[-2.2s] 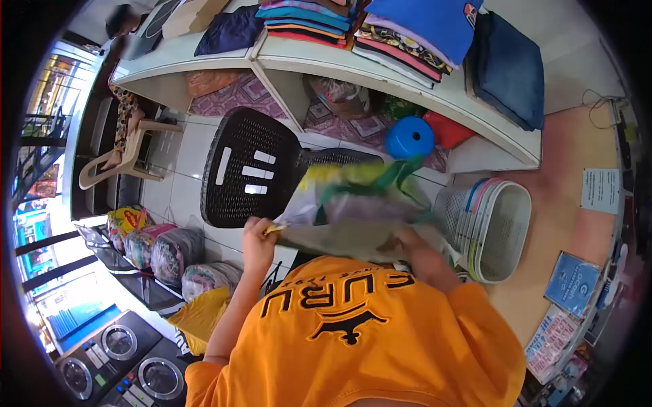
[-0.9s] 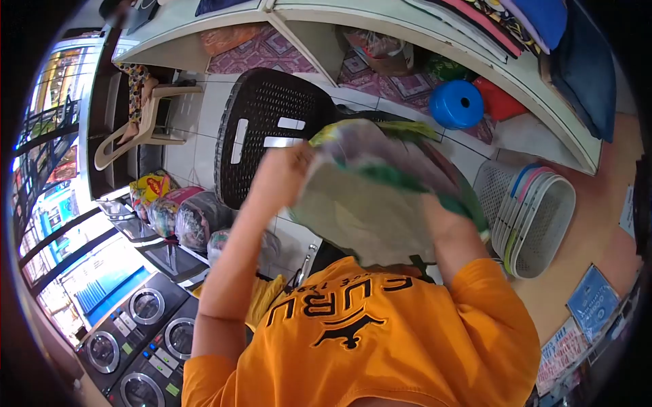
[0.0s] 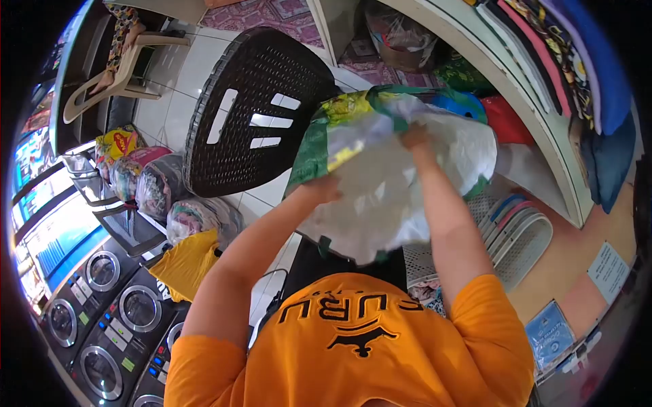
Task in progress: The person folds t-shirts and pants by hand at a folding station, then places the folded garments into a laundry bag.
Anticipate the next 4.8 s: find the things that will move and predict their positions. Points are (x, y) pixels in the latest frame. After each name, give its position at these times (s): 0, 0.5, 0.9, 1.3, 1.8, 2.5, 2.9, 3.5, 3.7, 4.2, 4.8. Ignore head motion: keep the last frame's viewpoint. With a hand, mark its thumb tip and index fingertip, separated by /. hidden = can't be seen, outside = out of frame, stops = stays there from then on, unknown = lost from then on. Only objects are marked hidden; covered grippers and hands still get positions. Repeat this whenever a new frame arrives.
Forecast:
green and white woven laundry bag: (387, 173) (365, 180) (359, 190) (350, 190) (360, 155) (356, 146) stops
stack of folded shirts with blue polo on top: (565, 61) (565, 61) (565, 61) (565, 61) (565, 61) (574, 25) (559, 31) (552, 44) (553, 65) (553, 66) (552, 60)
left hand: (337, 198)/(335, 190) (281, 174)/(287, 142) (258, 185)/(260, 145) (265, 187)/(268, 151) (277, 190)/(284, 156) unknown
right hand: (399, 135)/(405, 126) (349, 138)/(348, 127) (343, 191)/(336, 175) (355, 179)/(350, 171) (349, 176)/(348, 161) unknown

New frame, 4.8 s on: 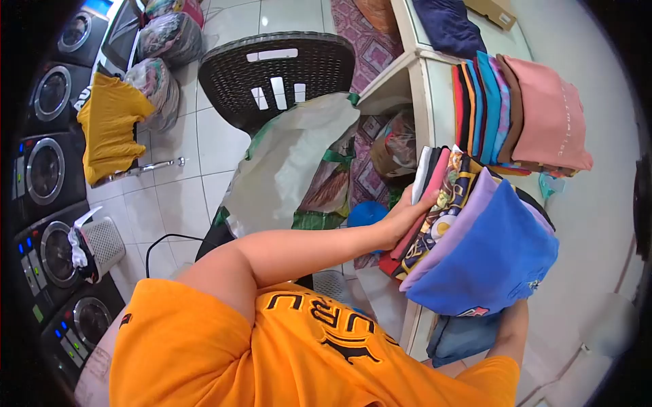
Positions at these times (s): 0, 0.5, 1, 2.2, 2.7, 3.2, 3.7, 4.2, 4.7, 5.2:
stack of folded shirts with blue polo on top: (474, 239) (443, 240) (217, 168) (331, 281) (302, 250) (291, 227) (310, 241) (296, 216) (303, 215) (301, 204)
left hand: (436, 192)/(426, 185) (386, 167)/(383, 159) (109, 66)/(138, 65) (267, 229)/(281, 195) (236, 176)/(255, 177) (227, 163)/(242, 164) (264, 168)/(280, 165) (240, 155)/(253, 161) (261, 154)/(272, 160) (274, 148)/(281, 152)

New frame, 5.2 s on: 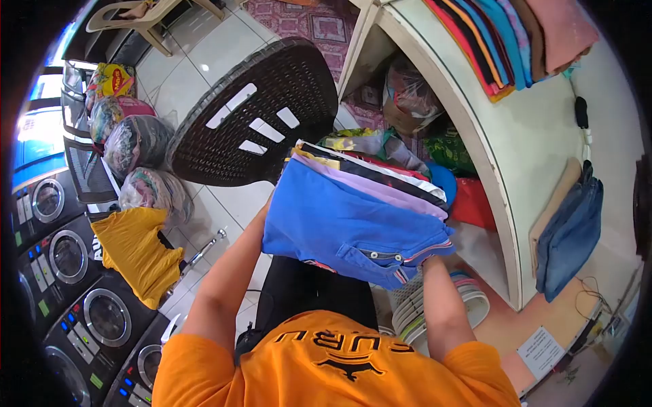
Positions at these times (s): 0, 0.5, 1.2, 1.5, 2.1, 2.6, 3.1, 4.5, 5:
green and white woven laundry bag: (365, 142) (365, 142) (350, 144) (354, 146) (315, 164) (349, 172) (355, 181) (419, 222) (363, 207)
stack of folded shirts with blue polo on top: (357, 216) (357, 204) (338, 183) (335, 183) (378, 215) (373, 216) (382, 217) (362, 213) (367, 213)
left hand: (298, 184)/(307, 182) (306, 176)/(311, 173) (298, 166)/(297, 152) (298, 158)/(299, 154) (305, 194)/(300, 192) (307, 194)/(304, 194) (403, 236)/(416, 214) (394, 219)/(400, 193) (396, 220)/(399, 197)
right hand: (422, 218)/(418, 213) (406, 215)/(403, 212) (316, 211)/(302, 186) (316, 209)/(302, 186) (329, 186)/(319, 166) (306, 233)/(307, 218) (343, 253)/(343, 245) (470, 182)/(480, 176) (423, 231)/(439, 227)

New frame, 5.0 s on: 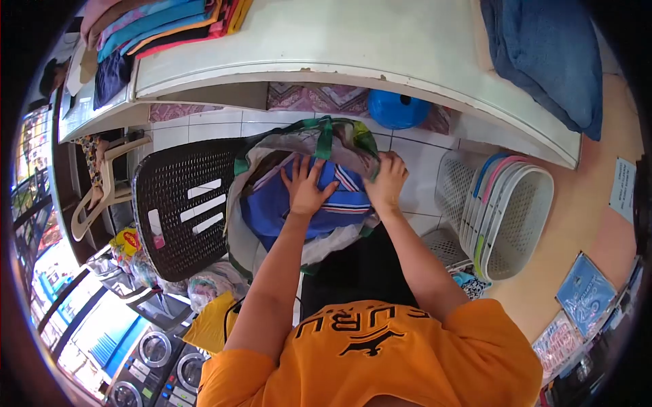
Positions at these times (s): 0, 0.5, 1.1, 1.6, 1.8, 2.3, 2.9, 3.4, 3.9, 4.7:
green and white woven laundry bag: (301, 198) (292, 208) (285, 220) (300, 205) (287, 214) (314, 212) (299, 207) stops
stack of folded shirts with blue polo on top: (304, 201) (297, 207) (284, 221) (309, 202) (302, 206) (295, 217) (288, 208) (287, 201) (305, 201) (305, 201)
stack of folded shirts with pink 'minimalist' shirt on top: (163, 25) (163, 25) (163, 25) (163, 25) (163, 25) (163, 25) (163, 25) (163, 25) (163, 25) outside
left hand: (337, 184)/(321, 162) (351, 194)/(342, 165) (258, 254)/(226, 243) (262, 295)/(263, 292) (254, 300)/(256, 297) (270, 234)/(252, 224) (258, 202)/(240, 196) (257, 192)/(242, 183) (238, 198)/(228, 190) unknown
right hand: (374, 169)/(384, 153) (391, 144)/(388, 137) (359, 172)/(359, 156) (298, 231)/(279, 236) (295, 224)/(279, 235) (339, 250)/(331, 251) (278, 201)/(271, 181) (292, 176)/(284, 157) (276, 172)/(273, 152) unknown

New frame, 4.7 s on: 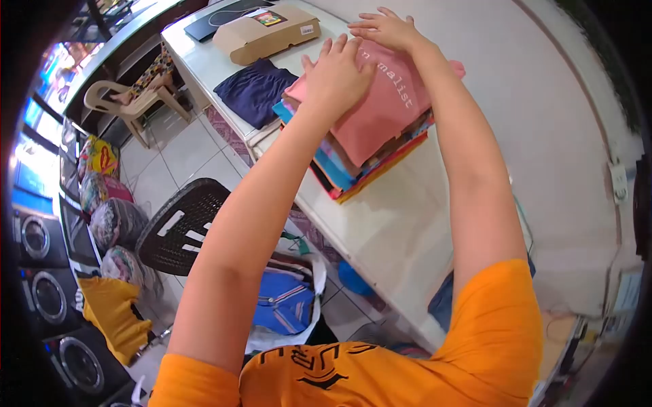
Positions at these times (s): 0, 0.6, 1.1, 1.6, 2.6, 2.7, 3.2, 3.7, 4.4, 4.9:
green and white woven laundry bag: (287, 300) (287, 300) (287, 300) (287, 300) (287, 300) (287, 300) (287, 300) (287, 300) (287, 300) (239, 325)
stack of folded shirts with pink 'minimalist' shirt on top: (369, 112) (364, 117) (357, 154) (359, 165) (294, 320) (278, 314) (261, 307) (263, 308) (243, 300) (243, 295)
left hand: (370, 66)/(352, 45) (331, 117)/(303, 105) (280, 176)/(302, 172) (261, 203)/(281, 201) (199, 297)/(217, 298) (190, 290)/(208, 294) (195, 279)/(209, 285) (202, 270)/(215, 276) (197, 253)/(210, 258) (201, 313)/(194, 304)
right hand: (359, 33)/(362, 22) (390, 45)/(382, 47) (407, 86)/(395, 104) (418, 137)/(408, 144) (335, 325)/(328, 320) (326, 321)/(318, 317) (307, 307)/(299, 306) (311, 316)/(303, 314) (202, 314)/(189, 291) (204, 288)/(200, 263)

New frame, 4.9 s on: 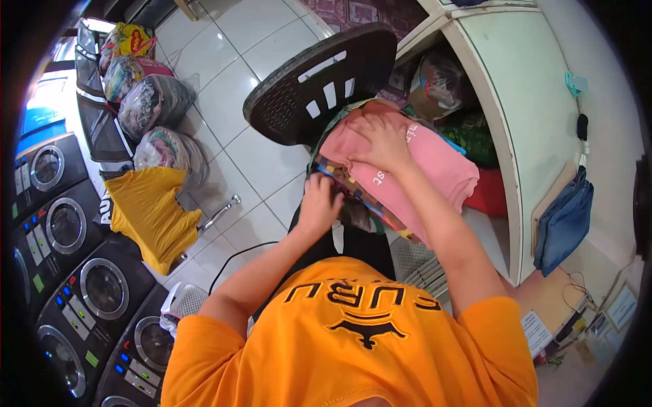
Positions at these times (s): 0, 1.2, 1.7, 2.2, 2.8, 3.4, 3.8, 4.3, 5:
green and white woven laundry bag: (351, 209) (350, 214) (393, 187) (411, 192) (393, 179) stops
stack of folded shirts with pink 'minimalist' shirt on top: (397, 171) (413, 183) (410, 192) (410, 184) (397, 181) stops
folded navy shorts: outside outside outside outside outside outside outside (522, 81) (419, 198)
left hand: (340, 193)/(331, 180) (440, 239)/(450, 224) (444, 233)/(462, 216) (453, 220)/(466, 200) (403, 173)/(409, 141) outside outside (507, 70)/(511, 51) (379, 190)/(403, 167)
right hand: (355, 158)/(353, 125) (387, 233)/(394, 222) (455, 212)/(474, 204) (479, 211)/(485, 204) (425, 191)/(441, 172) (405, 187)/(426, 164) (405, 190)/(425, 169) (428, 190)/(439, 171) (421, 228)/(430, 222)

